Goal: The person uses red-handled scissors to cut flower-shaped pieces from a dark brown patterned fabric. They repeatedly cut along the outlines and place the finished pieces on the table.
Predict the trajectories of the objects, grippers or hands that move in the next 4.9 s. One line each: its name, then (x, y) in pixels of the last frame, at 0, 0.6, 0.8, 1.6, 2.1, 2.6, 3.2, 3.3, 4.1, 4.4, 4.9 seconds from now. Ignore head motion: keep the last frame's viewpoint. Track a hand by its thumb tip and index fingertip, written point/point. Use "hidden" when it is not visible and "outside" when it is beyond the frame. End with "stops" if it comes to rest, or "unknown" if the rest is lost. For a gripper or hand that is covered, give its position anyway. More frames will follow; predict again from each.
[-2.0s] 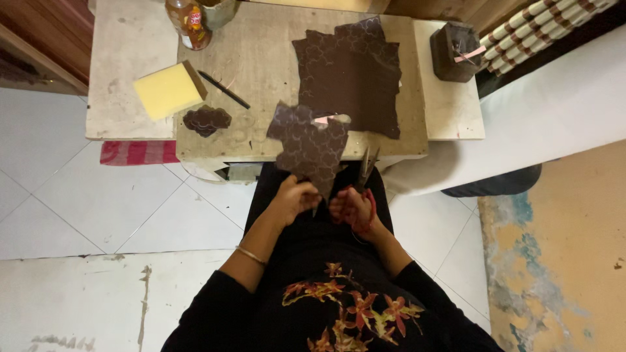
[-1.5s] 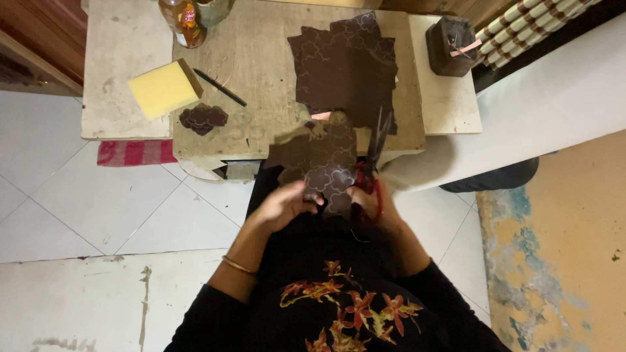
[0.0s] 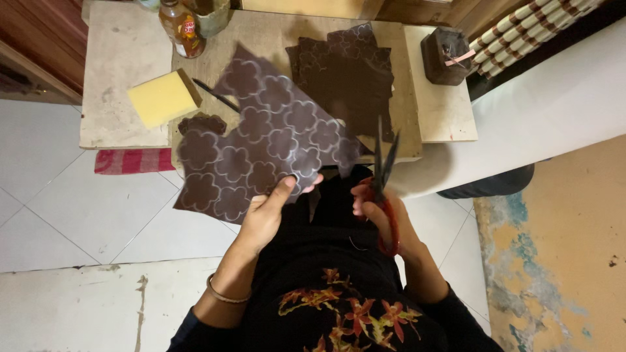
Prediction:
red-handled scissors: (379, 191) (352, 208) (353, 223) (344, 221) (345, 219) (349, 220) (355, 222) (355, 222) stops
brown fabric sheet covered in flower outlines: (264, 142) (254, 140) (256, 139) (274, 145) (277, 147) (277, 146) (281, 145) (283, 145) (296, 146) (303, 146) (310, 142)
left hand: (291, 179)/(312, 177) (294, 189)/(308, 182) (290, 199)/(305, 186) (312, 200)/(319, 203) (319, 203)/(324, 207) (318, 205)/(324, 208) (317, 208)/(322, 217) (316, 210)/(322, 217) (319, 219)/(317, 235) (315, 218)/(293, 241) (313, 217)/(291, 234)
right hand: (365, 205)/(355, 193) (346, 237)/(342, 225) (350, 250)/(348, 234) (351, 260)/(342, 241) (355, 255)/(352, 243) (365, 255)/(360, 243) (366, 257)/(369, 241) (367, 257)/(370, 242) (370, 262)/(364, 247) (372, 263)/(369, 248) (361, 262)/(364, 253)

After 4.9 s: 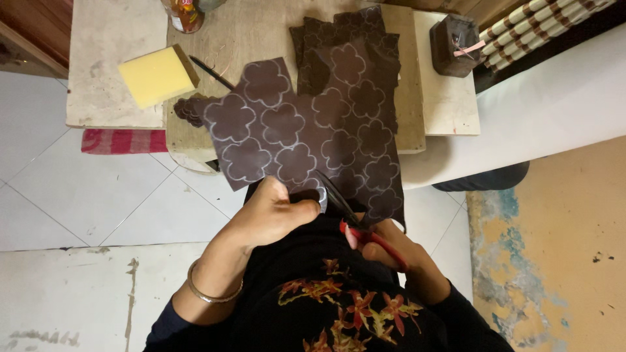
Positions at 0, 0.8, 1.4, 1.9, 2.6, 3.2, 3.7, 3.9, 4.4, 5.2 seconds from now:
red-handled scissors: (352, 218) (355, 217) (370, 237) (391, 227) (388, 230) (383, 230) (391, 228) (391, 228) (385, 224) (381, 225)
brown fabric sheet covered in flower outlines: (315, 132) (317, 131) (281, 105) (341, 124) (355, 141) (353, 141) (362, 146) stops
left hand: (315, 208)/(293, 226) (318, 187)/(309, 190) (292, 152)/(283, 121) (323, 186)/(322, 143) (333, 206)/(342, 154) (336, 207)/(344, 151) (331, 209)/(352, 156) (330, 209)/(355, 160) (326, 202)/(354, 156) (329, 202)/(355, 154)
right hand: (362, 255)/(363, 245) (351, 235)/(356, 232) (393, 265)/(371, 255) (418, 259)/(385, 234) (408, 267)/(391, 252) (408, 264)/(395, 246) (408, 261)/(400, 244) (413, 262)/(399, 242) (416, 254)/(400, 243) (407, 255)/(397, 245)

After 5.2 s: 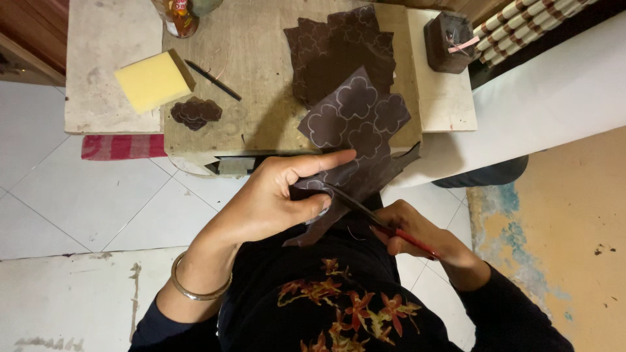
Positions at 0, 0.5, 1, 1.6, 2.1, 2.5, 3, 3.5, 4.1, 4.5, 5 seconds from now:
red-handled scissors: (379, 222) (373, 216) (367, 212) (356, 181) (375, 166) (368, 158) (370, 188) (348, 204) stops
brown fabric sheet covered in flower outlines: (358, 145) (353, 143) (351, 143) (348, 125) (293, 81) stops
small brown fabric flower piece: hidden hidden hidden hidden hidden (333, 163) (323, 169) (322, 176) stops
left hand: (327, 200)/(351, 152) (325, 195)/(347, 148) (326, 194)/(346, 148) (324, 158)/(338, 103) (320, 98)/(302, 68) (338, 152)/(335, 134) (323, 166)/(322, 158) (331, 177)/(324, 163) stops
right hand: (406, 251)/(397, 242) (398, 244)/(391, 240) (389, 236)/(377, 240) (370, 200)/(368, 210) (379, 171)/(369, 193) (345, 174)/(348, 173) (361, 209)/(344, 192) (351, 240)/(331, 214) (366, 243)/(347, 228) (367, 242)/(350, 231) (363, 237)/(351, 233)

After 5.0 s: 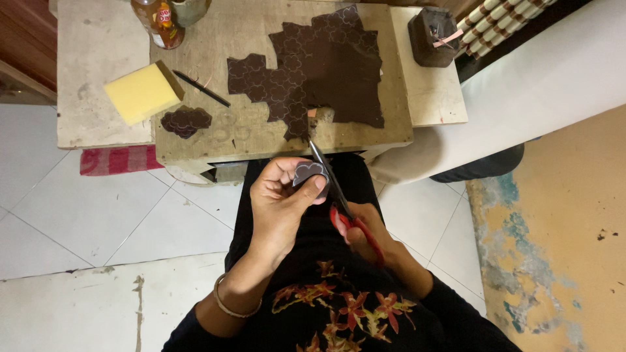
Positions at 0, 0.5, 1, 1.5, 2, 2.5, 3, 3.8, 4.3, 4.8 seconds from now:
red-handled scissors: (341, 199) (344, 195) (338, 199) (338, 200) (338, 201) (338, 200) (337, 201) (338, 201) (341, 201) (354, 189)
left hand: (319, 179)/(312, 166) (306, 174)/(292, 161) (306, 173)/(294, 153) (314, 176)/(296, 146) (315, 180)/(297, 144) (310, 175)/(295, 148) (309, 174)/(293, 150) (311, 175)/(290, 141) (310, 178)/(289, 136) (309, 174)/(303, 152)
right hand: (356, 233)/(347, 232) (340, 230)/(329, 210) (338, 237)/(328, 215) (344, 239)/(331, 221) (351, 240)/(343, 229) (362, 241)/(344, 229) (360, 238)/(341, 227) (360, 233)/(347, 230) (366, 232)/(355, 231) (366, 219)/(341, 209)

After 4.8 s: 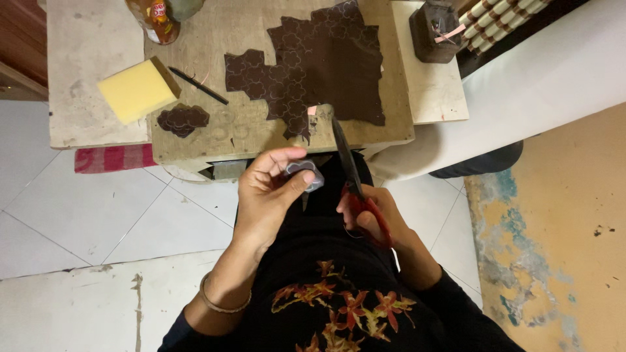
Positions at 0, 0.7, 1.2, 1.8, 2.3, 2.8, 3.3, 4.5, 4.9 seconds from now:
red-handled scissors: (356, 190) (340, 198) (341, 197) (369, 166) (375, 172) (366, 182) (344, 200) (346, 209) (347, 209)
small brown fabric flower piece: (304, 175) (300, 171) (300, 170) (327, 192) (326, 194) (327, 189) (289, 167) stops
left hand: (311, 174)/(304, 152) (311, 176)/(304, 155) (310, 173)/(307, 153) (327, 207)/(322, 144) (327, 195)/(329, 177) (326, 187)/(328, 180) (302, 170)/(300, 157) stops
right hand: (369, 221)/(342, 209) (348, 232)/(338, 221) (355, 226)/(347, 224) (342, 195)/(344, 185) (346, 199)/(344, 198) (338, 208)/(337, 204) (350, 242)/(341, 222) (356, 247)/(365, 232) (360, 246)/(356, 229)

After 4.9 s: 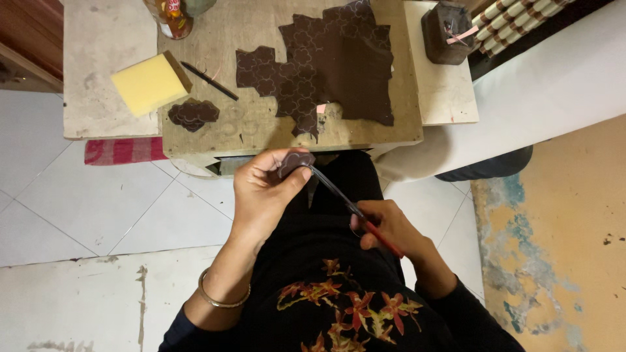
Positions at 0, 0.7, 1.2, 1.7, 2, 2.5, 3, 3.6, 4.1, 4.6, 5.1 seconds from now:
red-handled scissors: (353, 208) (351, 198) (346, 196) (340, 195) (341, 197) (345, 197) (355, 199) (362, 182) (370, 166) (376, 164) (363, 198)
small brown fabric flower piece: (295, 164) (318, 177) (314, 176) (310, 177) (311, 179) (309, 179) (308, 178) (308, 164) (328, 179) (333, 185) (318, 186)
left hand: (306, 170)/(305, 154) (328, 179)/(320, 170) (323, 177)/(315, 171) (317, 173)/(313, 176) (317, 175)/(314, 176) (319, 179)/(315, 179) (320, 184)/(312, 181) (310, 165)/(310, 157) (333, 184)/(328, 171) (326, 182)/(329, 178) (321, 182)/(325, 176)
right hand: (365, 246)/(361, 229) (366, 238)/(342, 215) (366, 233)/(345, 221) (358, 233)/(338, 220) (363, 235)/(342, 223) (375, 236)/(353, 224) (384, 236)/(363, 220) (368, 216)/(346, 197) (344, 191)/(349, 185) (347, 188)/(352, 184) (358, 233)/(353, 212)

